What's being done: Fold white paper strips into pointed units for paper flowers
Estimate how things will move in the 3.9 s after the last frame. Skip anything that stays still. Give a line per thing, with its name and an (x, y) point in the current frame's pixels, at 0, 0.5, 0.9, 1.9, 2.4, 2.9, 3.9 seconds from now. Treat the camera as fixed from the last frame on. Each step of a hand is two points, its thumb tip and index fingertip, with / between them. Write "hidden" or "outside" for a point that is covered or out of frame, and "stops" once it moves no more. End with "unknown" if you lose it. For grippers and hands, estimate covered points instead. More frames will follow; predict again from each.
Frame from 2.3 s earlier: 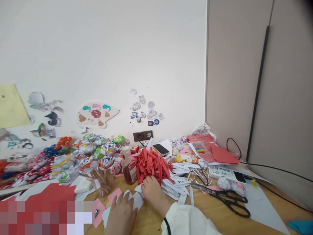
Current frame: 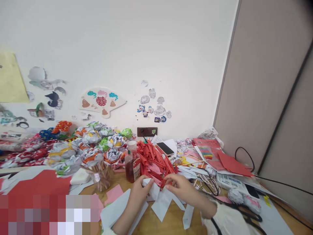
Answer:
white folded paper strip: (153, 189) (162, 184) (162, 183) (163, 188) (162, 190) (162, 191) (164, 194)
left hand: (154, 180)/(152, 184) (161, 182)/(158, 184) (160, 181)/(158, 182) (160, 182)/(158, 186) (163, 187)/(160, 186) (164, 187)/(160, 188) (164, 191)/(161, 192)
right hand: (167, 187)/(164, 182) (166, 184)/(164, 186) (167, 183)/(164, 183) (169, 184)/(165, 184) (166, 187)/(163, 190) stops

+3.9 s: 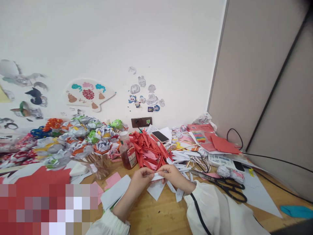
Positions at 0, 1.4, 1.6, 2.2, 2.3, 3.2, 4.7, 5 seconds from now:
white folded paper strip: (156, 176) (157, 171) (155, 167) (154, 168) (152, 169) (153, 171) (153, 166) (154, 166)
left hand: (157, 174)/(155, 174) (153, 168)/(152, 173) (151, 166)/(150, 170) (149, 166)/(149, 170) (149, 166)/(150, 169) (153, 170)/(153, 169) (148, 164)/(147, 166) (148, 164)/(147, 165)
right hand: (158, 173)/(157, 174) (165, 154)/(161, 154) (163, 141)/(162, 137) (155, 150)/(153, 155) (154, 164)/(152, 166) (158, 171)/(155, 170) (160, 167)/(157, 166) (160, 166)/(160, 163)

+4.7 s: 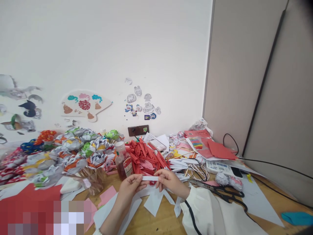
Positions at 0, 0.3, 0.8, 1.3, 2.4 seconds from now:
white folded paper strip: (150, 178) (151, 178) (155, 173) hidden hidden
left hand: (145, 176)/(144, 178) (146, 176)/(144, 177) (146, 177)/(146, 179) (155, 208)/(156, 188) (155, 211)/(154, 195)
right hand: (158, 178)/(155, 177) (158, 177)/(157, 174) (163, 171)/(161, 169) (177, 163)/(173, 163) (159, 200)/(155, 187)

